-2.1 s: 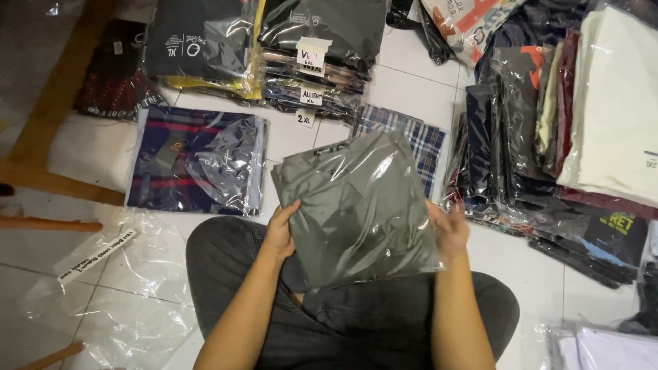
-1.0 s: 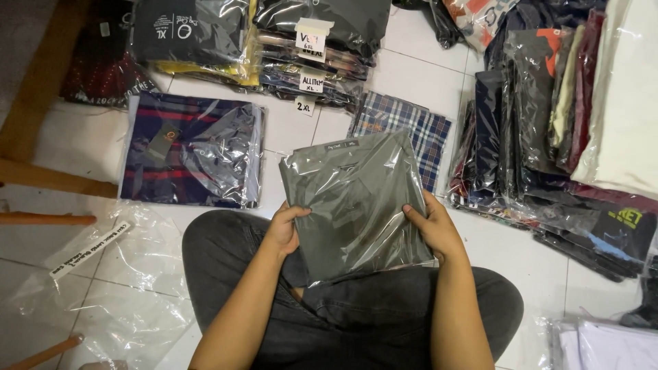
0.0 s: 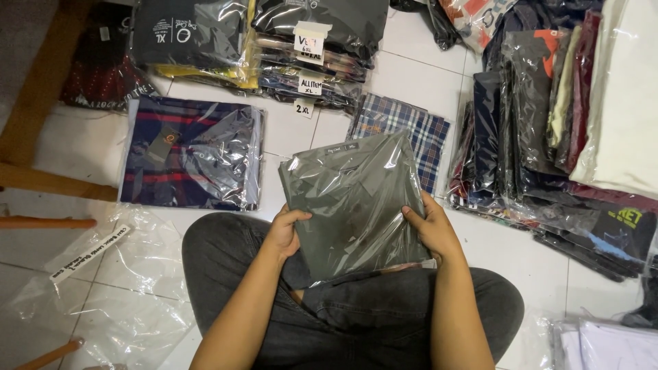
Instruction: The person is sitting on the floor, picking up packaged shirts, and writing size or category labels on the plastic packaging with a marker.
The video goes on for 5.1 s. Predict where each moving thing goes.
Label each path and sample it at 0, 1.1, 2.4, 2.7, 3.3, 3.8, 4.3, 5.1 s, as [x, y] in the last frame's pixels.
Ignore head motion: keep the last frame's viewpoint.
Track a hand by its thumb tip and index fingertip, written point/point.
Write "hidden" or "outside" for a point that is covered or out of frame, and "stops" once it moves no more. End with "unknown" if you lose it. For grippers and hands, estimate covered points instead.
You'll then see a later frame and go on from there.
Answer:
olive green packaged shirt: [356, 209] [354, 210] [388, 196] [404, 161] [407, 160] [409, 162] [396, 160] [412, 142]
left hand: [306, 219]/[307, 196] [308, 220]/[309, 196] [337, 190]/[324, 184] [367, 158]/[355, 145] [366, 157]/[353, 148] [357, 163]/[353, 164] [339, 158]/[331, 160] [352, 176]/[347, 184]
right hand: [404, 211]/[407, 188] [406, 209]/[408, 188] [430, 200]/[432, 187] [433, 189]/[448, 188] [429, 195]/[441, 197] [439, 189]/[447, 191] [383, 200]/[379, 209] [428, 198]/[444, 179]

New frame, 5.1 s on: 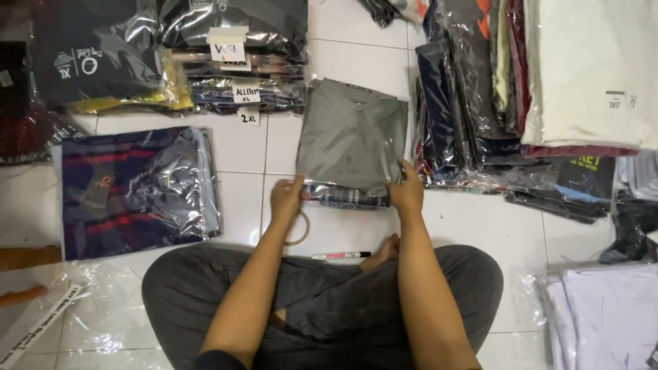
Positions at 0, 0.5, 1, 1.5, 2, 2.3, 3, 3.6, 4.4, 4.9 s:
olive green packaged shirt: [354, 136] [349, 146] [359, 154] [359, 154] [359, 154] [359, 154] hidden hidden hidden hidden
navy red-striped packaged shirt: [138, 192] [138, 192] [132, 197] [201, 198] [325, 239] [342, 207] [355, 149] [359, 153] [341, 163] [341, 163]
left hand: [305, 177]/[303, 186] [298, 193]/[296, 197] [201, 189]/[178, 194] [246, 202]/[243, 200] [303, 252]/[288, 247] [284, 211]/[271, 205] [310, 164]/[302, 159] [310, 174]/[299, 179] [237, 187]/[215, 178] [207, 183]/[201, 188]
right hand: [388, 182]/[400, 160] [399, 184]/[398, 165] [399, 173]/[405, 166] [374, 167]/[373, 163] [346, 205]/[343, 198] [382, 190]/[382, 183] [396, 181]/[404, 172] [388, 173]/[401, 165] [402, 161]/[403, 174] [398, 165]/[382, 170]

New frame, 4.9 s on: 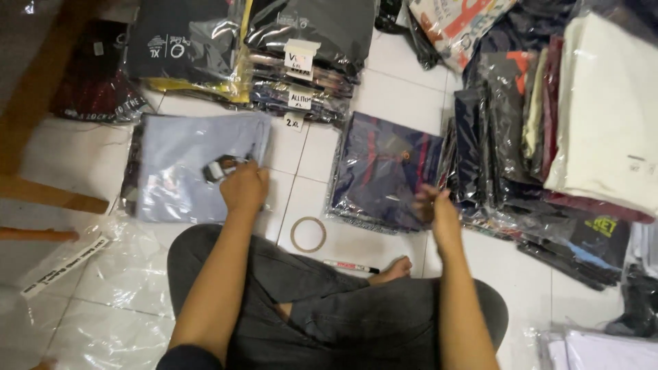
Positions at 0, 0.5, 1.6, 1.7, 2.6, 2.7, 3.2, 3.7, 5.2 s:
light blue packaged shirt: [200, 168] [325, 191] [397, 181] [395, 180] [398, 171] [397, 170] [394, 169] [401, 163] [407, 169]
left hand: [262, 172]/[255, 175] [330, 199]/[336, 210] [329, 200]/[325, 190] [330, 214]/[325, 204] [331, 226]/[329, 212] [330, 227]/[325, 214] [329, 222]/[326, 214] [334, 208]/[333, 202] [347, 220]/[364, 204]
right hand: [443, 186]/[422, 191] [330, 239]/[344, 214] [436, 191]/[471, 178] [430, 200]/[457, 194] [429, 228]/[471, 187] [424, 232]/[455, 195] [435, 242]/[444, 215] [439, 227]/[442, 202] [402, 237]/[417, 211]

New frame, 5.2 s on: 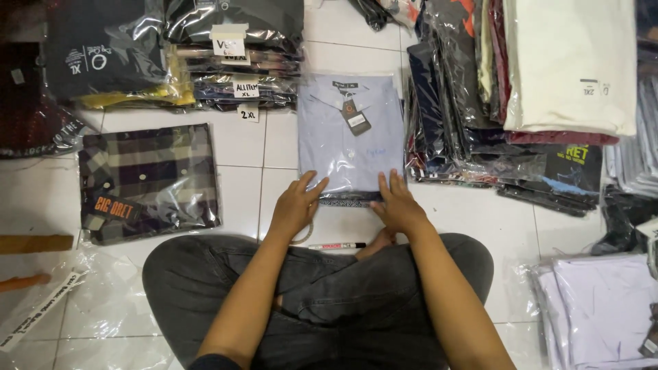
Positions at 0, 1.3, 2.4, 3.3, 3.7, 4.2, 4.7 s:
roll of masking tape: [298, 227] [302, 197] [299, 198] [299, 205] stops
left hand: [313, 199]/[327, 179] [268, 181]/[284, 179] [278, 176]/[287, 190] [279, 176]/[280, 197] [276, 176]/[283, 196] stops
right hand: [370, 204]/[382, 175] [316, 221]/[311, 216] [316, 206]/[310, 202] [314, 211]/[306, 197] [318, 211]/[304, 210] [314, 212]/[301, 214] [312, 212]/[303, 209]

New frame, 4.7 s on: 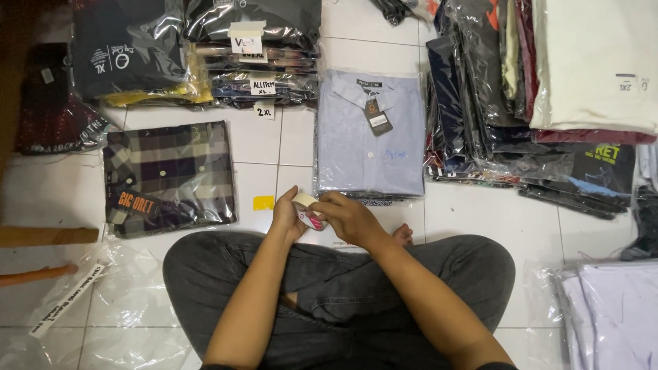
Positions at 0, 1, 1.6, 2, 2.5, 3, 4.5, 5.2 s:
roll of masking tape: [308, 211] [319, 219] [321, 227] [320, 226] [327, 215] [324, 214] [322, 223] [300, 222]
left hand: [292, 180]/[297, 198] [305, 194]/[303, 209] [303, 195]/[317, 212] [295, 198]/[321, 213] [331, 226]/[328, 214] [324, 216]/[330, 211] [317, 206]/[322, 221] [304, 212]/[308, 220]
right hand: [321, 214]/[313, 210] [325, 212]/[323, 216] [320, 221]/[324, 220] [322, 225]/[322, 220] [330, 207]/[333, 210] [326, 215]/[326, 209] [327, 207]/[327, 214] [395, 174]/[394, 182]

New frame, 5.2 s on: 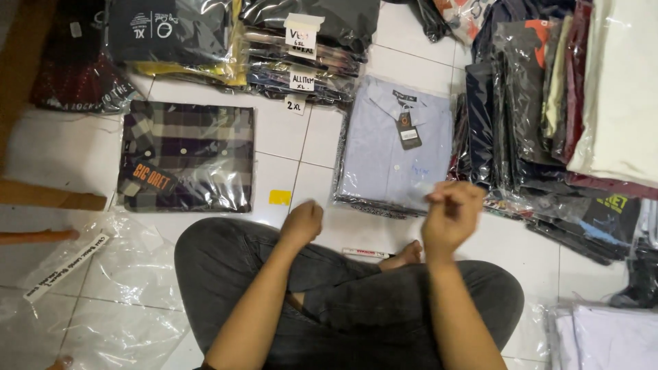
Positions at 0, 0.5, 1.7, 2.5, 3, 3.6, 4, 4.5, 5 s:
light blue packaged shirt: [396, 145] [396, 145] [409, 140] [409, 143] [408, 140] [407, 140] [403, 140] [411, 138] [405, 149]
roll of masking tape: [319, 220] [303, 217] stops
small piece of masking tape: [422, 191] [422, 181] [424, 190] [403, 184] [402, 176] hidden hidden hidden hidden
left hand: [322, 209]/[324, 217] [349, 212]/[340, 204] [388, 166]/[398, 146] [387, 170]/[396, 154] [390, 175]/[400, 161] [387, 177]/[397, 163] [383, 177]/[393, 164] [393, 170]/[400, 164] [379, 217]/[391, 185]
right hand: [431, 186]/[430, 194] [422, 186]/[425, 169] [423, 193]/[432, 190] [402, 185]/[429, 162] [405, 174]/[441, 154] [408, 175]/[455, 155] [393, 186]/[462, 151] [434, 180]/[441, 169] [414, 219]/[425, 203]

